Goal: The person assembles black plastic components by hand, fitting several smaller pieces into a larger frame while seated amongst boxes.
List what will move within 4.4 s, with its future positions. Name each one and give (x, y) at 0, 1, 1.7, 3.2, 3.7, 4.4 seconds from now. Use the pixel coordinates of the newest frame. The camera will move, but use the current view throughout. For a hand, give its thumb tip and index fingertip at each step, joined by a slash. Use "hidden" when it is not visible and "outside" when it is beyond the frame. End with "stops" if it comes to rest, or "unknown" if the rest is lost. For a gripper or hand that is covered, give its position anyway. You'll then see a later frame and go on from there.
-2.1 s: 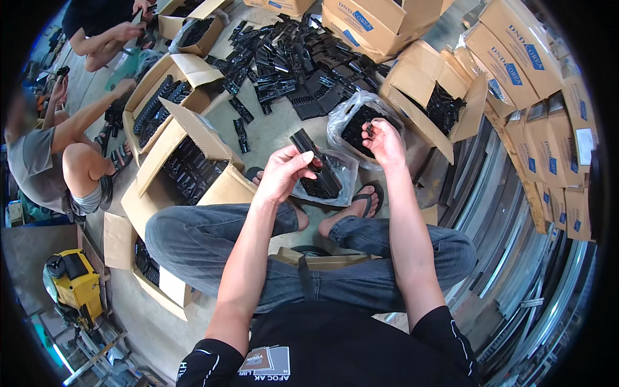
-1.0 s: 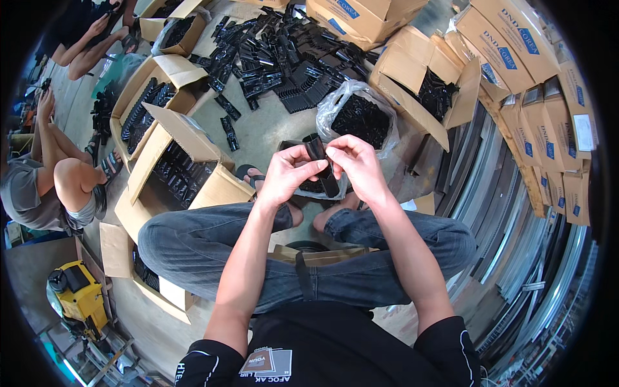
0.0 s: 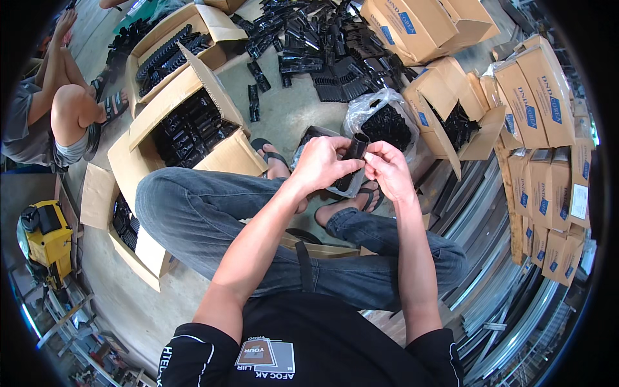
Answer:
black plastic hinge-like frame: (352, 160) (354, 159) (338, 161) (316, 155) (317, 152) (325, 160)
left hand: (356, 165)/(351, 151) (358, 172)/(347, 157) (345, 164)/(346, 156) (307, 135)/(317, 142) (309, 136)/(314, 141) (322, 145)/(322, 147)
right hand: (368, 154)/(365, 152) (360, 155)/(360, 160) (372, 135)/(363, 148) (330, 162)/(330, 161) (350, 148)/(351, 150) (335, 156)/(340, 149)

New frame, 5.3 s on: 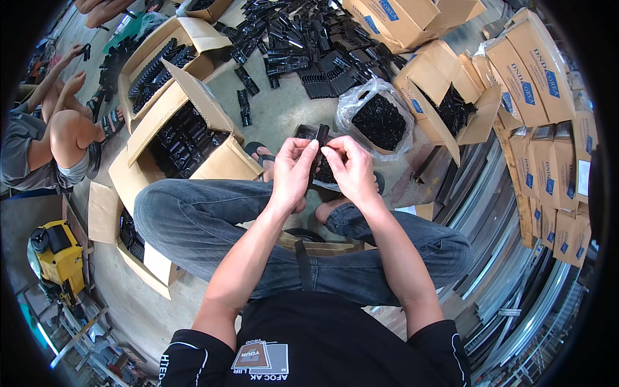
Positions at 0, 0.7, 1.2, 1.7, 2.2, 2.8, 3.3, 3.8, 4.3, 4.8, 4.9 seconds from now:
black plastic hinge-like frame: (316, 155) (318, 156) (318, 155) (318, 157) (318, 159) (319, 160) (318, 160) (317, 159) (316, 158) (305, 145) (304, 145)
left hand: (313, 144)/(313, 145) (315, 144)/(314, 146) (315, 144)/(315, 145) (315, 144)/(315, 146) (312, 141)/(315, 146) (308, 140)/(313, 147) (311, 142)/(316, 149) (307, 142)/(312, 146) (307, 138)/(315, 146) (298, 136)/(295, 134) (297, 135)/(295, 133)
right hand: (326, 150)/(332, 148) (328, 148)/(334, 151) (326, 149)/(333, 151) (326, 151)/(336, 153) (327, 148)/(336, 148) (322, 151)/(333, 150) (328, 150)/(333, 144) (322, 149)/(330, 147) (322, 151)/(329, 148) (306, 167)/(312, 163) (305, 167)/(312, 168)

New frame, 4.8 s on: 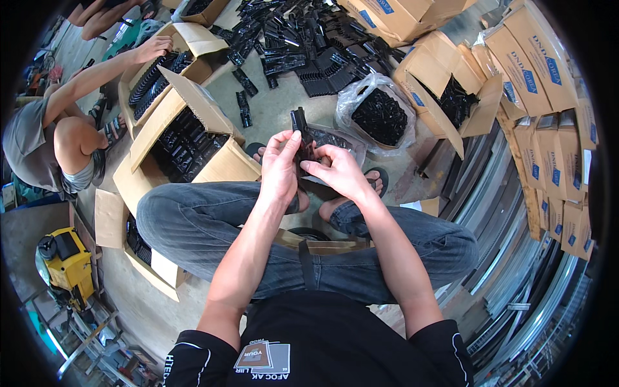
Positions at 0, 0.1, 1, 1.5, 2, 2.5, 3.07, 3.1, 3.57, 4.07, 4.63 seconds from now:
black plastic hinge-like frame: (304, 143) (302, 143) (298, 142) (294, 143) (288, 146) (284, 147) (293, 150) (293, 150) (293, 150) (288, 152) (298, 150)
left hand: (296, 135)/(293, 133) (294, 134)/(293, 132) (282, 130)/(296, 129) (281, 129)/(297, 127) (297, 134)/(293, 129) (291, 136)/(292, 128) (300, 142)/(307, 133) (300, 142)/(308, 133) (298, 145)/(308, 125) (292, 146)/(298, 120) (301, 141)/(304, 121)
right hand: (306, 165)/(312, 162) (305, 165)/(312, 167) (304, 168)/(314, 167) (298, 171)/(314, 167) (297, 179)/(311, 169) (324, 153)/(320, 146) (314, 152)/(306, 151) (315, 152)/(306, 151) (313, 153)/(306, 152) (307, 158)/(300, 157) (310, 153)/(305, 157)

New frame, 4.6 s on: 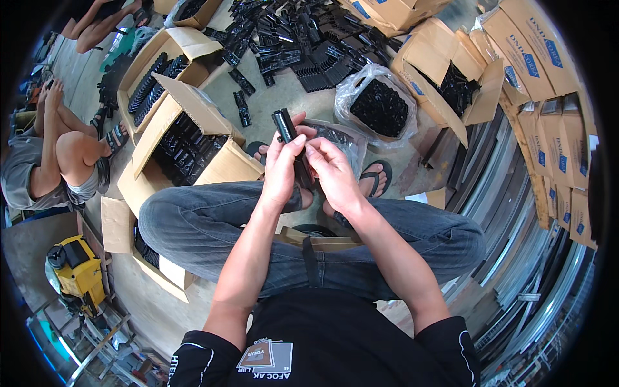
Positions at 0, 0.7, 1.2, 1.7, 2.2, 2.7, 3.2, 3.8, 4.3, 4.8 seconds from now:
black plastic hinge-like frame: (295, 147) (310, 142) (311, 143) (310, 142) (313, 144) (317, 150) (313, 149) (318, 149) (320, 151) (309, 143)
left hand: (297, 138)/(300, 117) (322, 154)/(317, 133) (323, 157)/(318, 147) (316, 145)/(313, 141) (318, 148)/(316, 145) (323, 153)/(322, 149) (320, 151)/(318, 151) (324, 154)/(321, 152) (326, 157)/(322, 155) (318, 143)/(311, 149)
right hand: (307, 149)/(302, 153) (333, 133)/(329, 141) (335, 131)/(334, 136) (327, 139)/(322, 144) (329, 146)/(326, 143) (331, 157)/(331, 153) (329, 156)/(331, 156) (333, 156)/(336, 155) (335, 159)/(337, 159) (318, 163)/(319, 151)

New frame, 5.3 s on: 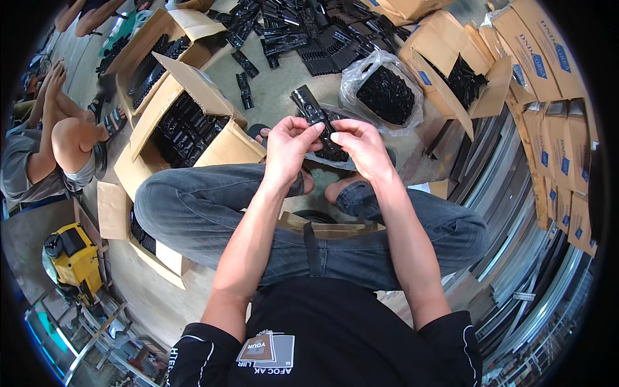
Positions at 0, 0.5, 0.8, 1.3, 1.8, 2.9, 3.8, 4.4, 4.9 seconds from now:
black plastic hinge-like frame: (318, 121) (317, 121) (316, 119) (313, 114) (307, 114) (292, 107) stops
left hand: (318, 123)/(313, 126) (319, 119)/(324, 123) (319, 120)/(321, 126) (306, 112)/(318, 113) (297, 109)/(312, 114) (292, 108)/(287, 108) stops
right hand: (334, 136)/(329, 125) (336, 130)/(328, 124) (334, 138)/(333, 133) (334, 147)/(333, 144) (335, 148)/(335, 143) (307, 124)/(303, 116) (309, 124)/(304, 117) (305, 122)/(308, 116) (307, 124)/(313, 120)

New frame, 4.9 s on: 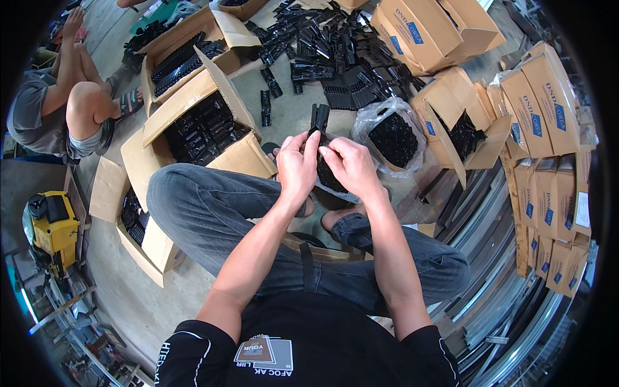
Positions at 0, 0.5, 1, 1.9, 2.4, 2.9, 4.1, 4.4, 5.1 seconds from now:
black plastic hinge-like frame: (317, 135) (322, 136) (318, 134) (330, 142) (328, 142) (329, 142) (330, 140) (338, 143) (345, 156)
left hand: (317, 134)/(310, 134) (317, 136)/(317, 138) (303, 130)/(320, 138) (317, 136)/(329, 145) (315, 135)/(328, 146) (318, 137)/(332, 146) (316, 133)/(329, 141) (325, 141)/(334, 140) (339, 165)/(336, 157)
right hand: (325, 152)/(331, 149) (325, 144)/(334, 148) (312, 161)/(321, 145) (327, 156)/(332, 149) (326, 155)/(332, 151) (324, 157)/(332, 155) (329, 153)/(339, 150) (352, 139)/(353, 134) (354, 141)/(357, 136)

